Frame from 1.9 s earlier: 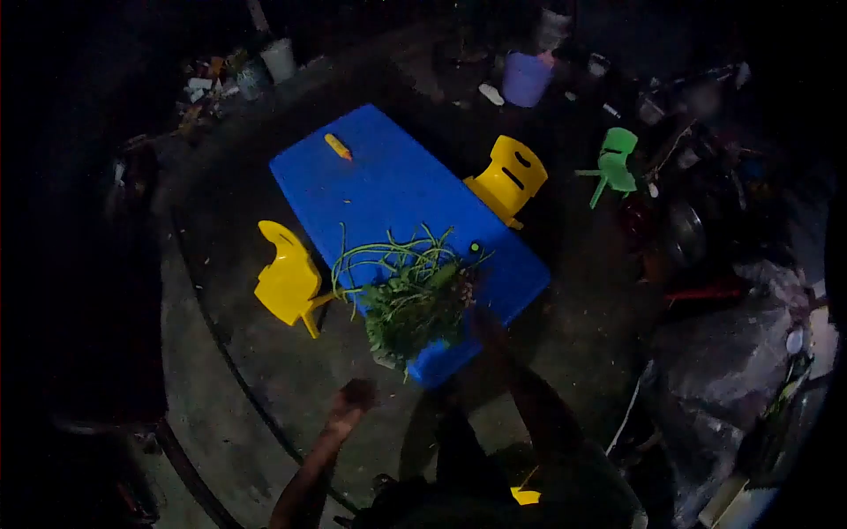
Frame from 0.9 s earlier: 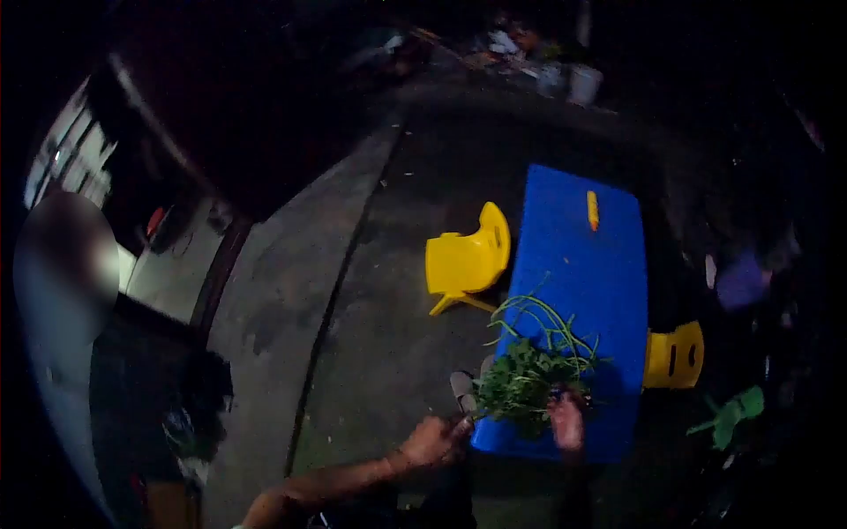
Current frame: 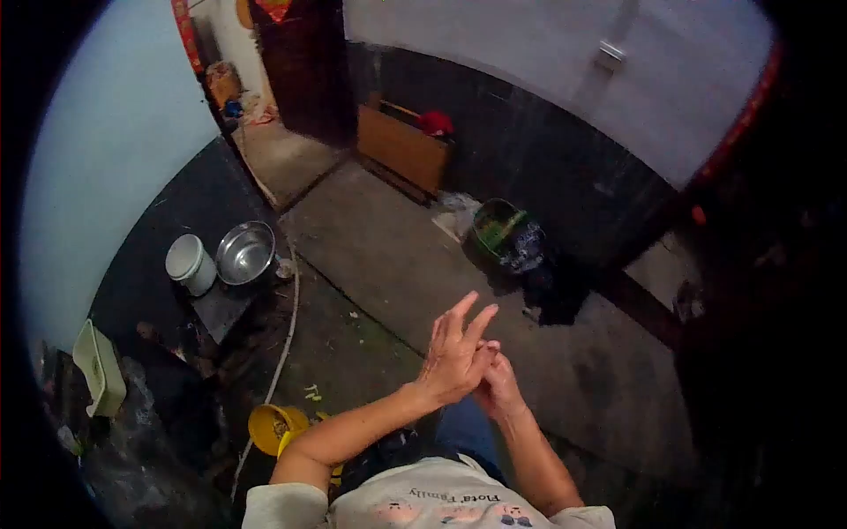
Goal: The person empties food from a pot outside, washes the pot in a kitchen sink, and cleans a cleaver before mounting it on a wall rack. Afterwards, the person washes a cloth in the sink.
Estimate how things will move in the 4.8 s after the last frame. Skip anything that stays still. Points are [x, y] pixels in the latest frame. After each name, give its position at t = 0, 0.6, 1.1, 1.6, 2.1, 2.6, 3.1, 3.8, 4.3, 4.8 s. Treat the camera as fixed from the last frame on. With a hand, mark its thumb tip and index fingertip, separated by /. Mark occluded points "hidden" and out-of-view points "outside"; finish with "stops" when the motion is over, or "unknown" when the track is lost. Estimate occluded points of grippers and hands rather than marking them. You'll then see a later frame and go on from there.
black pressure valve with green top: [535, 377] [387, 116] [283, 76] [266, 56] [232, 53] [183, 80] [144, 112] [104, 166] [77, 198] [60, 254]
left hand: [492, 346]/[490, 312] [340, 156]/[345, 162] [294, 90]/[287, 89] [273, 62]/[269, 64] [238, 57]/[235, 59] [187, 80]/[183, 84] [148, 110]/[145, 114] [106, 166]/[104, 170] [79, 198]/[77, 202] [61, 254]/[59, 257]
right hand: [480, 356]/[468, 342] [401, 133]/[396, 138] [293, 84]/[292, 86] outside/[295, 1] [244, 11]/[245, 13] [206, 31]/[205, 33] [150, 96]/[152, 96] [107, 160]/[108, 161] [83, 196]/[84, 197] [68, 229]/[69, 230]

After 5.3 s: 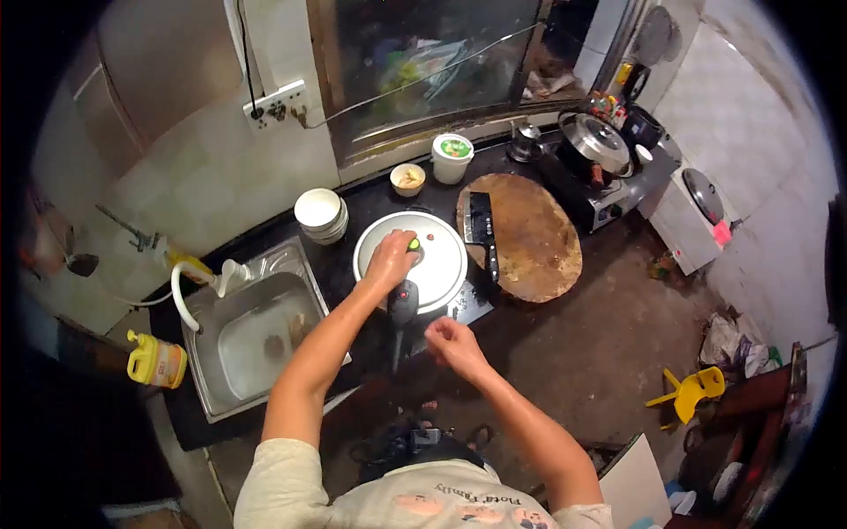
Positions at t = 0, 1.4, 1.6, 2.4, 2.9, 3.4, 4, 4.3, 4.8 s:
black pressure valve with green top: [413, 246] [411, 249] [415, 250] [688, 321] [732, 379] [750, 386] [759, 411] [761, 413] [760, 422]
silver pressure cooker with black handle: [412, 264] [409, 267] [410, 268] [666, 323] [711, 381] [730, 389] [742, 414] [744, 416] [746, 424]
left hand: [413, 256]/[413, 239] [412, 346]/[408, 349] [418, 349]/[418, 355] [629, 386]/[627, 383] [693, 388]/[690, 385] [720, 377]/[717, 376] [740, 402]/[737, 400] [743, 408]/[739, 407] [744, 421]/[740, 420]
right hand: [426, 333]/[430, 337] [394, 325]/[401, 339] [397, 342]/[400, 348] [639, 361]/[629, 368] [703, 367]/[694, 373] [731, 365]/[726, 366] [746, 393]/[742, 391] [746, 399]/[742, 398] [751, 413]/[747, 412]

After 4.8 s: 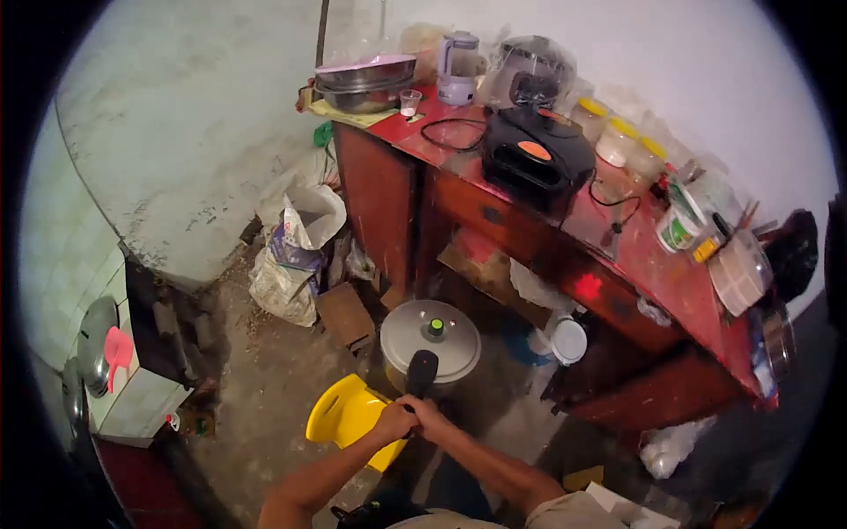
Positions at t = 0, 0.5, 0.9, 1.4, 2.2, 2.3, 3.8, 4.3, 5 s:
black pressure valve with green top: [435, 327] [477, 237] hidden hidden hidden hidden hidden hidden hidden
silver pressure cooker with black handle: [430, 344] [469, 255] [466, 257] [464, 254] [475, 255] [477, 255] hidden hidden hidden
left hand: [420, 418]/[415, 418] [476, 310]/[473, 312] [471, 301]/[466, 294] [424, 354]/[416, 349] [385, 425]/[380, 425] [372, 446]/[366, 445] outside unknown
right hand: [402, 399]/[397, 402] [462, 298]/[460, 305] [466, 280]/[465, 283] [457, 279]/[457, 283] [477, 296]/[478, 299] [479, 299]/[476, 303] [169, 488]/[175, 493] [120, 491]/[127, 497] unknown

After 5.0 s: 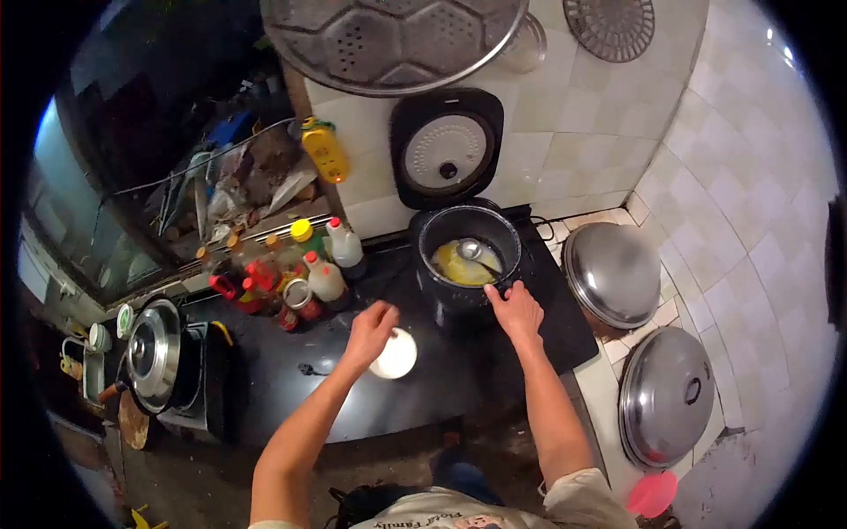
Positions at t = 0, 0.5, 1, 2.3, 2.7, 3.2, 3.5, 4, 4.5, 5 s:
rice cooker inner pot, copper outside and dark inside: [468, 249] [472, 242] [475, 223] outside [139, 519] hidden hidden hidden hidden [59, 385]
metal ladle: [482, 261] [487, 255] [487, 223] outside [130, 515] hidden hidden hidden hidden [61, 391]
left hand: [393, 312]/[394, 316] [431, 236]/[420, 227] [416, 227]/[406, 221] outside outside unknown
right hand: [492, 289]/[512, 296] [507, 262]/[518, 261] [526, 246]/[537, 226] [155, 527]/[160, 528] unknown

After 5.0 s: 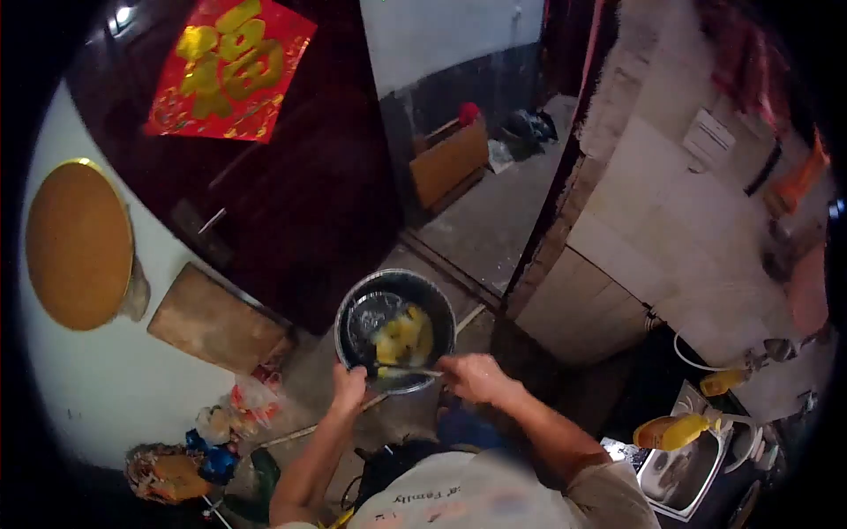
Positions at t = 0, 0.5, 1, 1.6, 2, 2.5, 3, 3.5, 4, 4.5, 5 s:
rice cooker inner pot, copper outside and dark inside: [394, 331] [422, 176] [461, 120] [541, 109] [606, 122] [660, 151] [696, 189] [708, 212] [713, 217] [714, 213] [715, 208]
metal ladle: [410, 370] [428, 179] [454, 130] [548, 112] [604, 121] [660, 152] [693, 204] [695, 226] stops
left hand: [362, 372]/[352, 353] [391, 191]/[388, 180] [434, 122]/[433, 116] [520, 103]/[522, 95] [590, 110]/[594, 107] [647, 137]/[652, 136] [687, 179]/[696, 175] [697, 201]/[709, 202] [701, 205]/[713, 208] [703, 203]/[714, 205] [705, 199]/[715, 200]
right hand: [446, 379]/[443, 368] [451, 195]/[453, 189] [469, 140]/[473, 142] [555, 120]/[556, 122] [604, 128]/[604, 131] [653, 153]/[652, 156] [691, 204]/[690, 204] [690, 225]/[687, 226] stops

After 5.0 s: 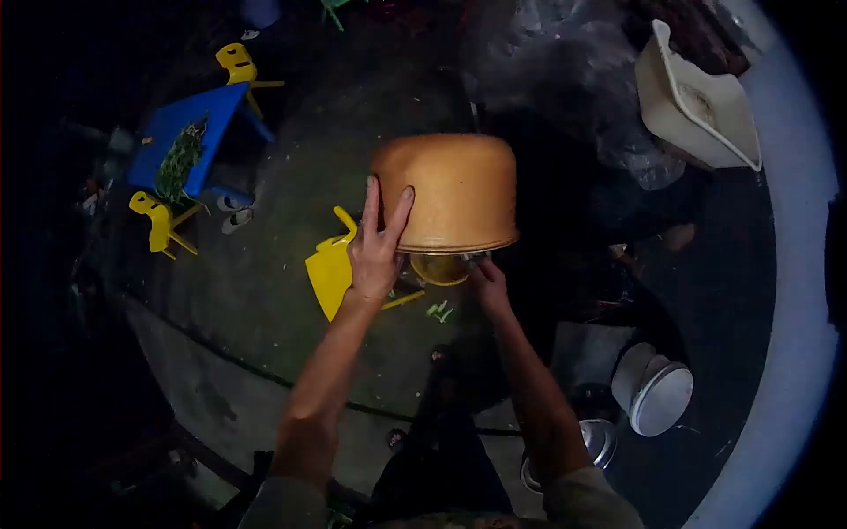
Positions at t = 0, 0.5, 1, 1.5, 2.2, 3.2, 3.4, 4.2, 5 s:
rice cooker inner pot, copper outside and dark inside: [443, 193] [412, 185] [410, 198] [407, 197] [413, 187] [411, 144] [423, 153] [385, 403] outside
metal ladle: [471, 259] [490, 235] [422, 202] [423, 213] [452, 180] [460, 228] [450, 220] [435, 503] outside
left hand: [389, 234]/[408, 193] [356, 225]/[338, 178] [357, 240]/[341, 205] [349, 237]/[325, 192] [354, 230]/[332, 179] [358, 211]/[335, 152] [358, 217]/[336, 156] [331, 444]/[328, 400] outside
right hand: [471, 267]/[466, 269] [509, 293]/[502, 297] [452, 246]/[452, 249] [457, 255]/[458, 264] [480, 236]/[481, 247] [488, 282]/[485, 295] [480, 266]/[480, 275] outside/[452, 519] outside

